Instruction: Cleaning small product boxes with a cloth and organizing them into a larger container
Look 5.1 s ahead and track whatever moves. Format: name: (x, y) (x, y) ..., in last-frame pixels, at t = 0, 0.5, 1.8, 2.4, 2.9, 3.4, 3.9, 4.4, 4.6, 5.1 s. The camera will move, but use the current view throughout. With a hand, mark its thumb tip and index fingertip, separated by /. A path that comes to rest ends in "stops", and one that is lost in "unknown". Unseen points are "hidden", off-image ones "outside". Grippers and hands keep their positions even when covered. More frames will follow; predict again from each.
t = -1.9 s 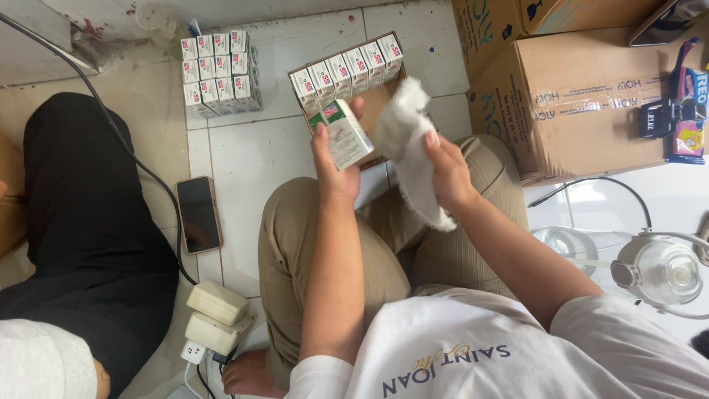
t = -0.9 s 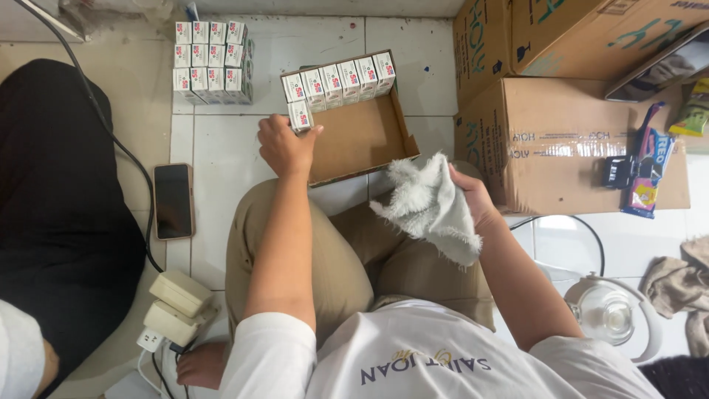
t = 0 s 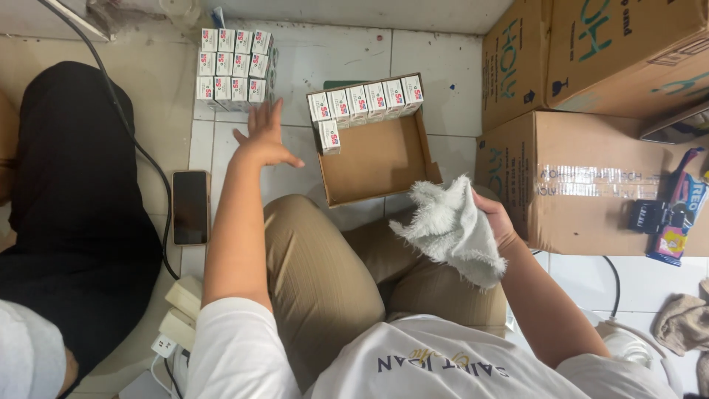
white frayed cloth: (452, 227) (450, 219) (449, 204) (398, 222) (377, 221) (394, 249) (405, 264) (430, 229) (439, 237) (428, 268)
small white and green carton: (257, 92) (257, 92) (364, 182) hidden hidden hidden hidden (380, 182) (383, 179) (378, 182)
left hand: (301, 166)/(278, 100) (247, 117)/(250, 88) (355, 196)/(388, 189) (348, 195)/(390, 200) (358, 202)/(397, 202) (333, 222)/(366, 217) (376, 205)/(409, 197) (375, 210)/(392, 203) (381, 219)/(399, 206) (383, 214)/(395, 203)
right hand: (471, 192)/(450, 198) (467, 178)/(447, 183) (468, 225)/(448, 215) (398, 261)/(392, 225) (379, 255)/(380, 211) (387, 217)/(400, 220) (381, 214)/(407, 215) (471, 192)/(434, 190) (484, 210)/(446, 207) (441, 264)/(419, 253)

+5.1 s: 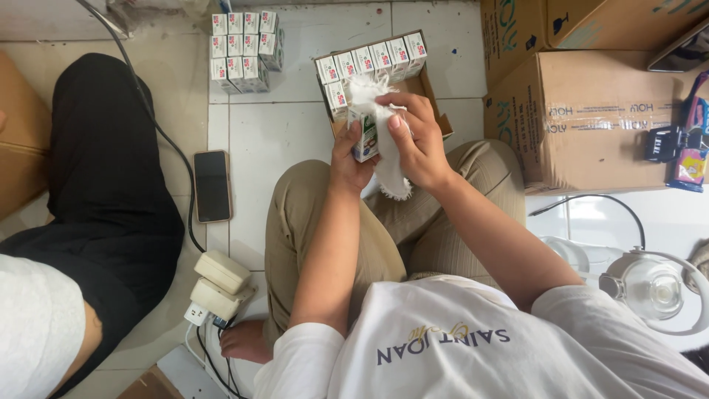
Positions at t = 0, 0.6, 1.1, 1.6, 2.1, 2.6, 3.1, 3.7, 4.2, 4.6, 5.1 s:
white frayed cloth: (384, 133) (390, 130) (404, 130) (404, 147) (404, 144) (411, 122) (390, 120) (395, 141) (400, 155) (399, 156) (391, 150)
left hand: (354, 124)/(366, 117) (362, 124)/(368, 120) (373, 129)/(375, 112) (380, 130)/(378, 112) (380, 127)/(377, 115) (369, 130)/(374, 118) (369, 128)/(372, 118) (363, 129)/(367, 123) (379, 129)/(373, 118) stops
right hand: (392, 119)/(378, 125) (397, 115)/(390, 120) (415, 112)/(396, 116) (414, 124)/(395, 122) (415, 124)/(394, 120) (422, 119)/(415, 96) (373, 151)/(384, 122) (393, 138)/(383, 119) (402, 140)/(386, 134) (398, 142)/(381, 136) (393, 138)/(377, 134)

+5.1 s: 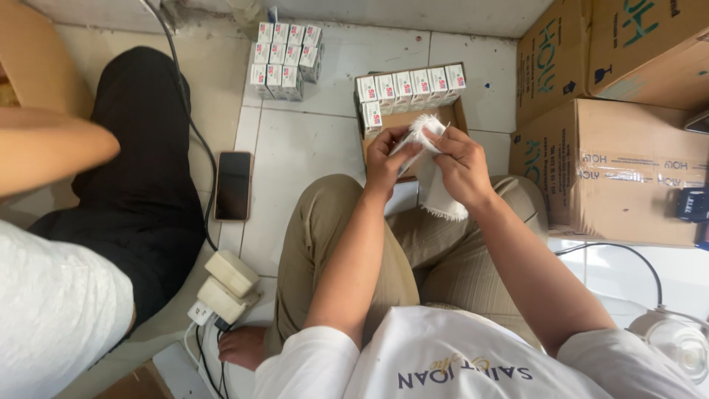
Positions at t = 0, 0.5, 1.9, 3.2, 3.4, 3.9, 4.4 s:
white frayed cloth: (434, 168) (433, 166) (445, 134) (447, 140) (449, 131) (454, 135) (466, 164)
small white and green carton: (408, 150) (407, 150) (412, 145) (424, 146) (426, 148) (424, 146) (407, 147)
left hand: (419, 144)/(412, 132) (416, 141)/(413, 129) (420, 138)/(415, 129) (444, 154)/(432, 130) (442, 156)/(431, 133) (435, 152)/(427, 128) (383, 135)/(411, 130)
right hand: (438, 157)/(423, 151) (435, 152)/(424, 152) (455, 148)/(446, 148) (451, 169)/(446, 146) (454, 160)/(449, 147) (458, 159)/(443, 123) (453, 157)/(455, 143)

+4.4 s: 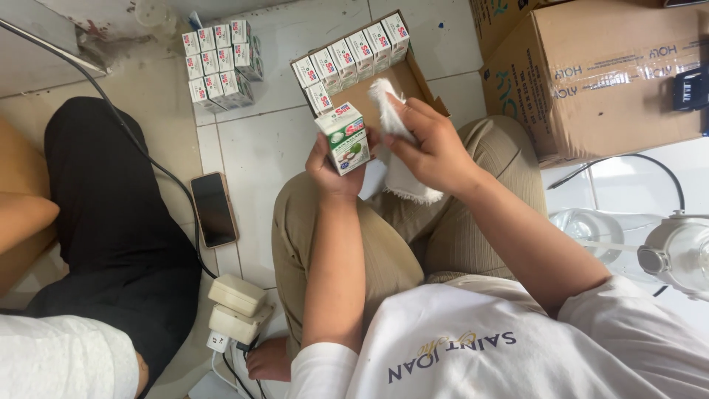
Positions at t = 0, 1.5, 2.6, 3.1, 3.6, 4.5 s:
white frayed cloth: (399, 144) (372, 121) (367, 161) (370, 176) (372, 174) (366, 183)
left hand: (315, 135)/(344, 120) (307, 108)/(340, 104) (296, 110)/(331, 105) (309, 110)/(343, 111) (310, 106)/(344, 112) (300, 111)/(339, 114)
right hand: (384, 141)/(381, 126) (390, 135)/(355, 117) (375, 169)/(345, 150) (372, 162)/(346, 136) (373, 164)/(350, 134) (373, 182)/(347, 166)

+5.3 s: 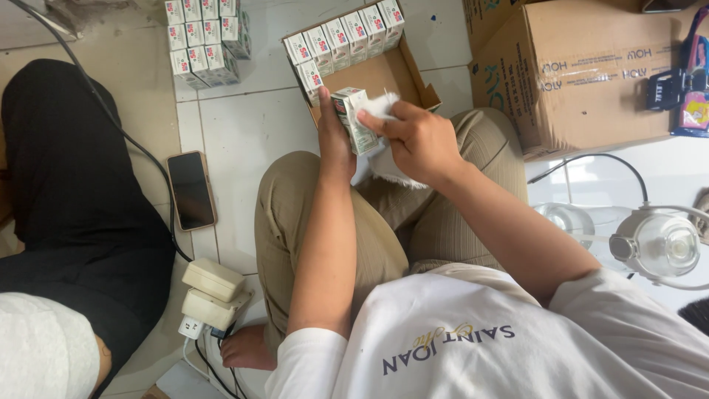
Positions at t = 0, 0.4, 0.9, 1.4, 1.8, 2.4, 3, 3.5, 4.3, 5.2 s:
white frayed cloth: (384, 139) (383, 153) (383, 148) (371, 153) (372, 113) (388, 164) (386, 123) (355, 118) (351, 103) (384, 107)
small white and green carton: (356, 120) (342, 117) (341, 117) (339, 116) (347, 119) (340, 113) (341, 109) (331, 105) hidden (352, 116)
left hand: (321, 83)/(354, 89) (307, 87)/(333, 82) (301, 82)/(332, 80) (297, 87)/(339, 92) (306, 82)/(338, 84) (299, 95)/(326, 89) (298, 79)/(315, 80) (290, 86)/(318, 85) (306, 80)/(340, 75) (322, 96)/(338, 87)
right hand: (396, 134)/(364, 122) (395, 143)/(359, 139) (395, 140)/(358, 135) (388, 151)/(350, 152) (388, 122)/(349, 117) (392, 133)/(379, 103) (409, 92)/(406, 86) (352, 163)/(342, 142) (342, 157)/(345, 118) (377, 140)/(372, 130)

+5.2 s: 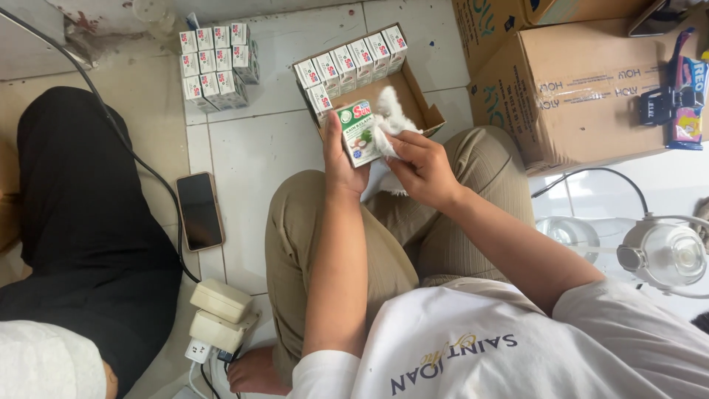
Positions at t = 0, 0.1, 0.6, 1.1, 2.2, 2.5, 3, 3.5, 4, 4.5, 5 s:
white frayed cloth: (390, 124) (383, 136) (381, 152) (375, 142) (388, 128) (377, 134) (385, 129) (376, 125) (370, 123) (366, 136) (372, 117)
left hand: (328, 114)/(343, 105) (324, 112)/(342, 101) (334, 107)/(342, 101) (324, 108)/(345, 99) (341, 111)/(359, 106) (346, 112)/(361, 113) (350, 112)/(359, 116) (345, 108)/(360, 112) (336, 109)/(354, 109) (324, 110)/(347, 103) (333, 109)/(353, 103)
right hand: (384, 156)/(379, 146) (374, 167)/(362, 153) (378, 172)/(358, 153) (387, 171)/(359, 157) (396, 148)/(369, 122) (382, 158)/(357, 134) (383, 149)/(367, 127) (378, 152)/(359, 130) (382, 151)/(354, 138) (379, 159)/(359, 158) (386, 137)/(362, 133)

